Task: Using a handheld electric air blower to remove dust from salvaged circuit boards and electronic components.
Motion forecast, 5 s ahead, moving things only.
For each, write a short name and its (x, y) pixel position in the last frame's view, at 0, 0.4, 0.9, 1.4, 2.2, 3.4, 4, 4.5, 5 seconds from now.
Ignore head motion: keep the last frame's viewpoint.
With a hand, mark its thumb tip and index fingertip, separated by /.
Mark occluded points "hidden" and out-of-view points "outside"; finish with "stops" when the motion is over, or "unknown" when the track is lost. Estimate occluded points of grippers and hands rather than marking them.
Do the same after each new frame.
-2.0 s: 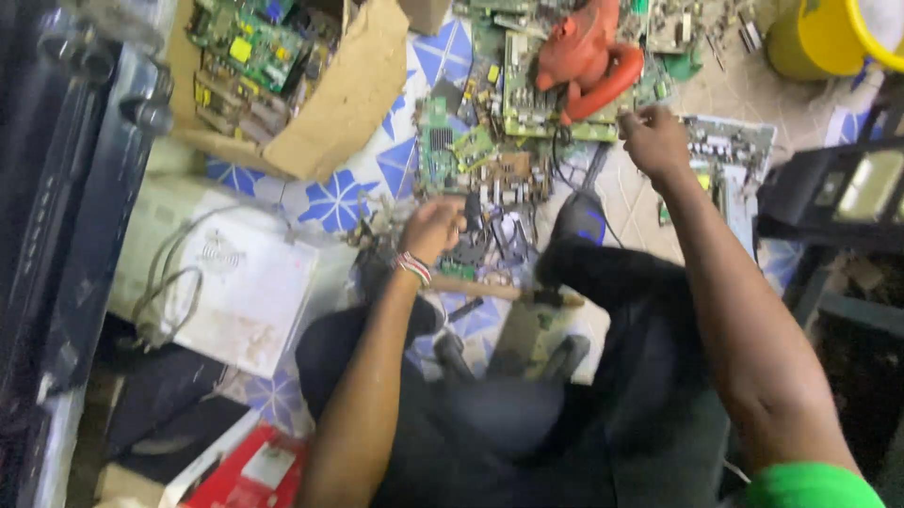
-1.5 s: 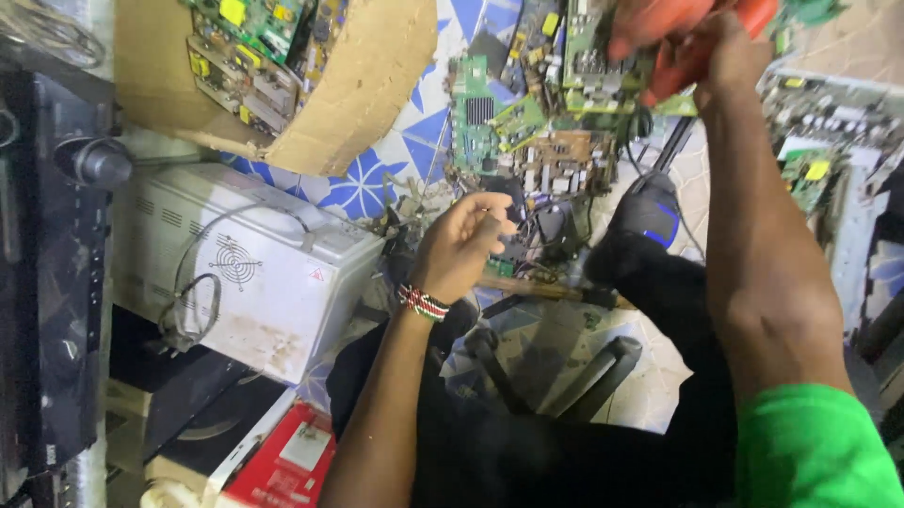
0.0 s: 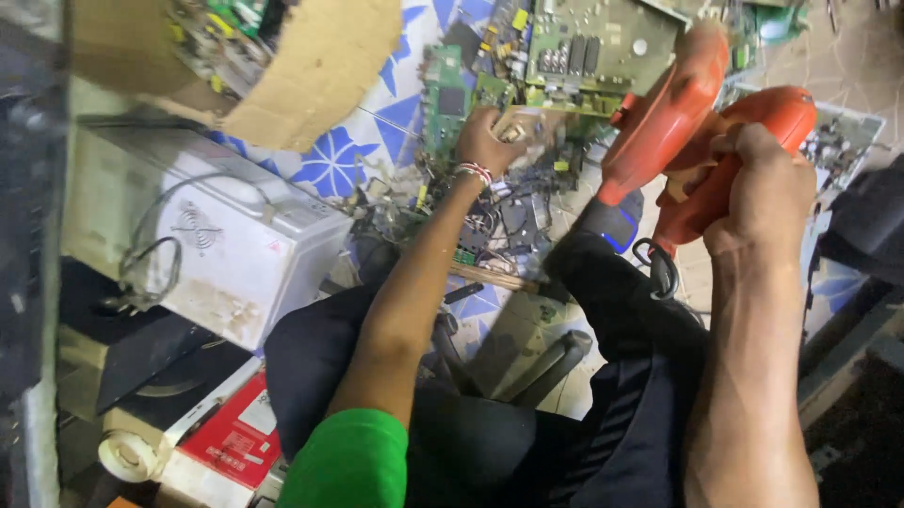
red electric air blower: (699, 138) (633, 91) (523, 187) (502, 162) (523, 170) (513, 193) (538, 163) (500, 191) (496, 189)
tan circuit board with green underside: (531, 131) (352, 87) (337, 80) (313, 84) (328, 74) (344, 80) (336, 72) (304, 73) (303, 46)
left hand: (527, 137)/(497, 135) (352, 149)/(346, 133) (347, 110)/(338, 95) (313, 119)/(318, 112) (328, 110)/(313, 110) (323, 104)/(320, 99) (257, 83)/(282, 68) (310, 79)/(271, 62) (264, 67)/(295, 87)
right hand: (727, 145)/(733, 147) (679, 161)/(659, 89) (538, 244)/(538, 236) (503, 222)/(494, 204) (550, 211)/(546, 198) (539, 249)/(509, 214) (533, 235)/(527, 186) (499, 265)/(480, 241) (513, 239)/(500, 202)

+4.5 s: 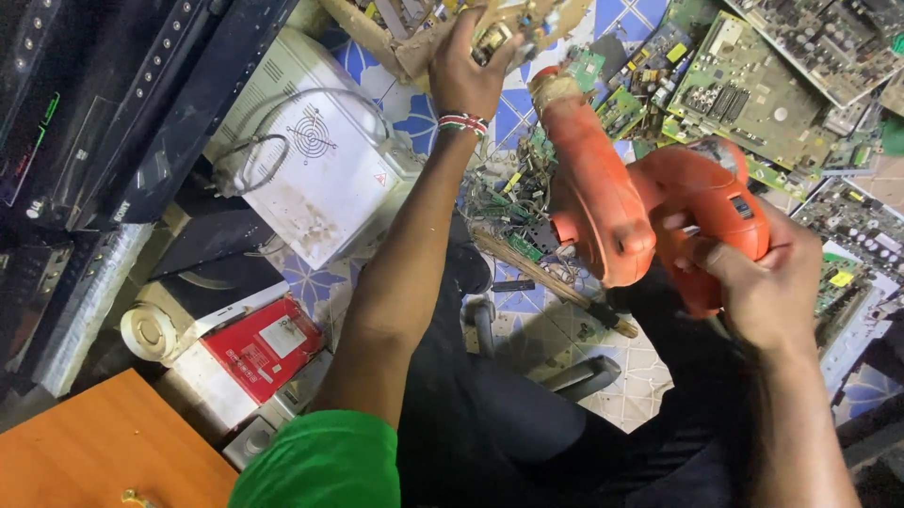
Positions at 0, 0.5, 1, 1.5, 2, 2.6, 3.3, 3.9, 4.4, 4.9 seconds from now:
red electric air blower: (650, 198) (666, 197) (658, 202) (681, 188) (675, 185) (686, 181) (677, 182) (680, 194) (681, 178) (705, 176)
tan circuit board with green underside: (520, 28) (494, 5) outside (498, 18) (484, 7) (512, 24) (540, 18) outside outside outside
left hand: (519, 36)/(488, 8) (451, 12)/(459, 40) (482, 30)/(527, 49) (409, 37)/(439, 47) (459, 33)/(476, 46) (507, 31)/(441, 21) (513, 19)/(508, 12) (395, 6)/(393, 11) outside (404, 23)/(397, 10)
right hand: (695, 254)/(680, 228) (694, 238)/(692, 202) (705, 260)/(707, 223) (741, 252)/(746, 217) (762, 262)/(718, 199) (717, 237)/(719, 216) (713, 227)/(707, 196) (717, 220)/(717, 214) (717, 195)/(714, 194) (746, 192)/(749, 179)

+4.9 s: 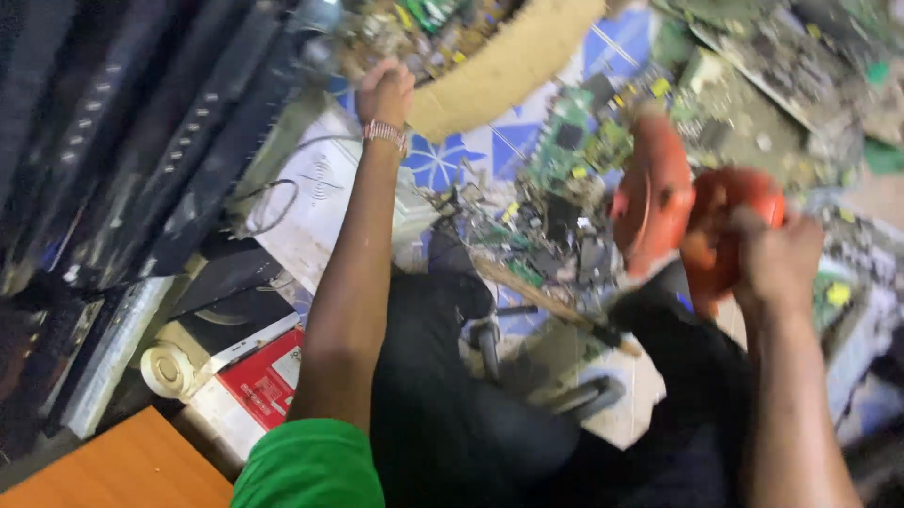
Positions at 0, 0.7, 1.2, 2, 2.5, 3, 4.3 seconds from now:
red electric air blower: (689, 209) (809, 229) (772, 236) (717, 209) (713, 216) (692, 208) (694, 212)
blue circuit board with yellow transformer: hidden (636, 211) (651, 198) (536, 102) (515, 134) stops
left hand: (400, 71)/(393, 59) (587, 213)/(589, 194) (638, 185)/(630, 189) (505, 125)/(498, 100) (487, 117)/(479, 73) (485, 119)/(479, 83) (486, 119)/(481, 86)
right hand: (729, 224)/(730, 211) (839, 234)/(849, 234) (803, 227)/(804, 222) (736, 204)/(755, 208) (743, 215)/(745, 209) (722, 230)/(725, 225) (721, 230)/(729, 231)

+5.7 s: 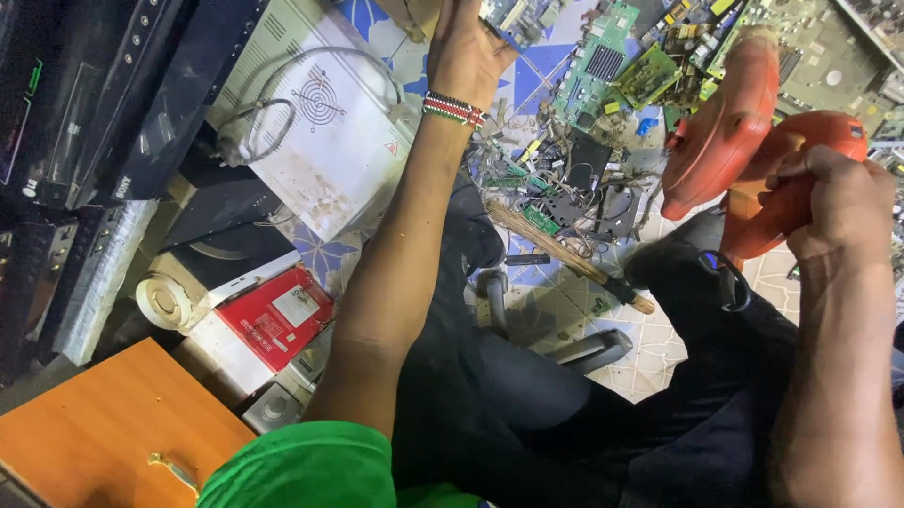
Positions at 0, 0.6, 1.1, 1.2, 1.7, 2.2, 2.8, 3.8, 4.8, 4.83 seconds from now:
red electric air blower: (756, 148) (752, 147) (747, 156) (747, 155) (749, 155) (750, 155) (742, 156) stops
blue circuit board with yellow transformer: (520, 18) (515, 18) outside outside outside outside outside outside outside outside
right hand: (788, 174)/(795, 171) (783, 169)/(793, 170) (762, 169)/(777, 156) (757, 169)/(776, 155) (756, 160)/(775, 146) (760, 163)/(775, 149) (752, 169)/(774, 151) (750, 162)/(766, 147) (765, 175)/(782, 153) (763, 176)/(785, 157)

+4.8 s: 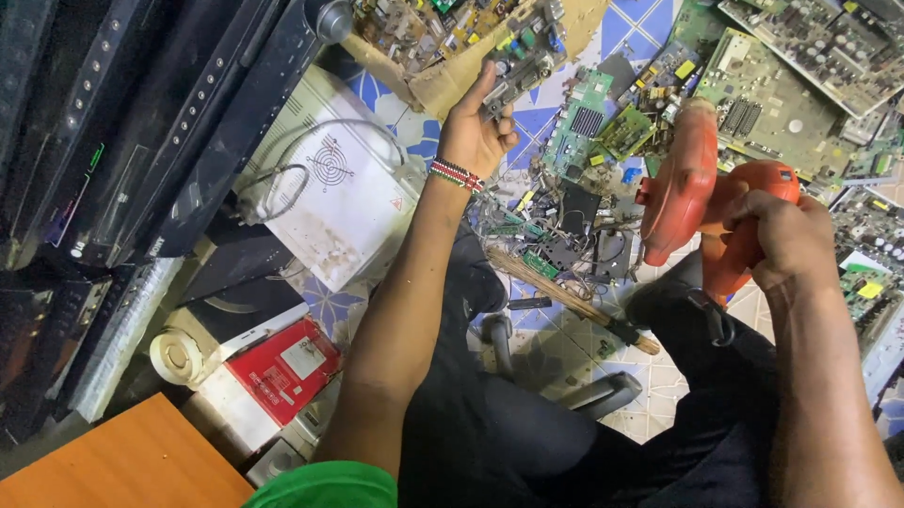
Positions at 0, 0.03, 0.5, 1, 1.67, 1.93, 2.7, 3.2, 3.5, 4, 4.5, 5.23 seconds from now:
red electric air blower: (710, 202) (710, 201) (712, 200) (689, 175) (694, 173) (649, 210) (705, 218) (824, 175) (826, 202) (840, 222) (768, 199) (778, 200)
blue circuit board with yellow transformer: (525, 59) (525, 59) (522, 66) (519, 63) (531, 75) (527, 69) outside (492, 7) hidden hidden hidden hidden
green circuit board with black heatsink: (581, 123) (581, 123) (581, 123) (581, 123) (581, 123) (581, 123) (581, 123) (581, 123) (581, 123) (578, 127) (592, 113) (605, 73)
left hand: (491, 70)/(501, 63) (492, 70)/(503, 66) (492, 72)/(525, 81) (509, 82)/(506, 82) (515, 92)/(493, 58) (517, 82)/(514, 67) outside (559, 92)/(562, 76) (570, 171)/(550, 153) (565, 172)/(539, 148) (550, 139)/(562, 106) (547, 100)/(528, 82)
right hand: (736, 215)/(748, 195) (734, 216)/(751, 199) (738, 214)/(748, 204) (735, 235)/(737, 193) (722, 227)/(731, 181) (702, 254)/(694, 212) (735, 227)/(741, 233) (823, 202)/(839, 179) (856, 219)/(871, 216) (857, 249)/(869, 216) (786, 205)/(786, 202) (791, 211)/(796, 191)

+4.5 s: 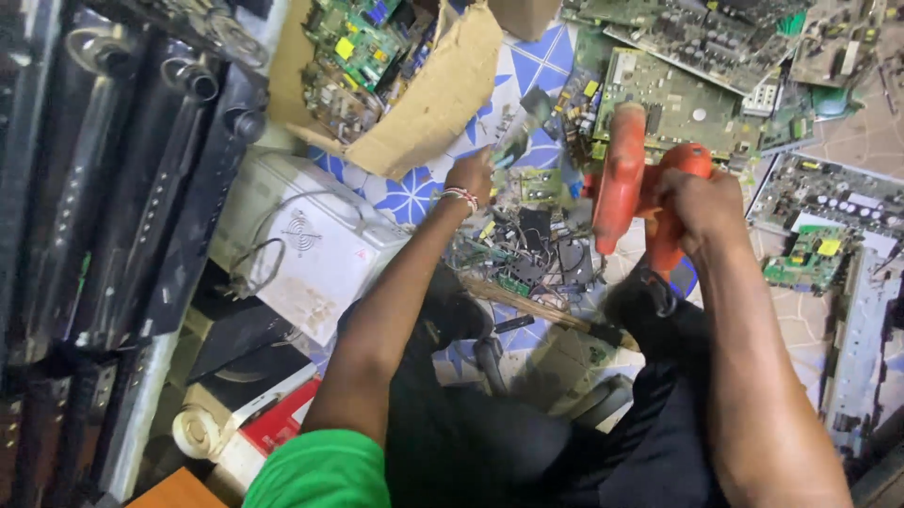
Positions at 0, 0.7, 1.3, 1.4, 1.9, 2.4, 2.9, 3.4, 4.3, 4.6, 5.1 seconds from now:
red electric air blower: (650, 186) (660, 185) (728, 155) (758, 171) (789, 191) (717, 197) (715, 173) (739, 171) (756, 179) (718, 188) (703, 192)
green circuit board with black heatsink: (506, 144) (488, 113) (556, 192) (572, 121) outside hidden hidden hidden hidden hidden hidden
large yellow-green circuit board: (678, 110) (678, 110) (678, 110) (678, 110) (678, 110) (678, 110) (678, 110) (676, 108) (604, 115) (502, 104) (471, 105)
left hand: (481, 173)/(487, 143) (451, 143)/(443, 131) (516, 192)/(508, 199) (555, 132)/(539, 131) outside (483, 276)/(482, 278) (571, 161)/(560, 177) (635, 132)/(609, 132) (543, 147)/(517, 140) (453, 182)/(447, 159) (443, 158)/(443, 146)
right hand: (664, 188)/(665, 185) (672, 192)/(672, 174) (731, 178)/(743, 165) (756, 184)/(773, 171) (787, 200)/(790, 195) (749, 189)/(748, 189) (730, 192)/(744, 181) (752, 198)/(764, 187) (769, 195)/(791, 193) (739, 194)/(761, 182) (722, 195)/(728, 185)

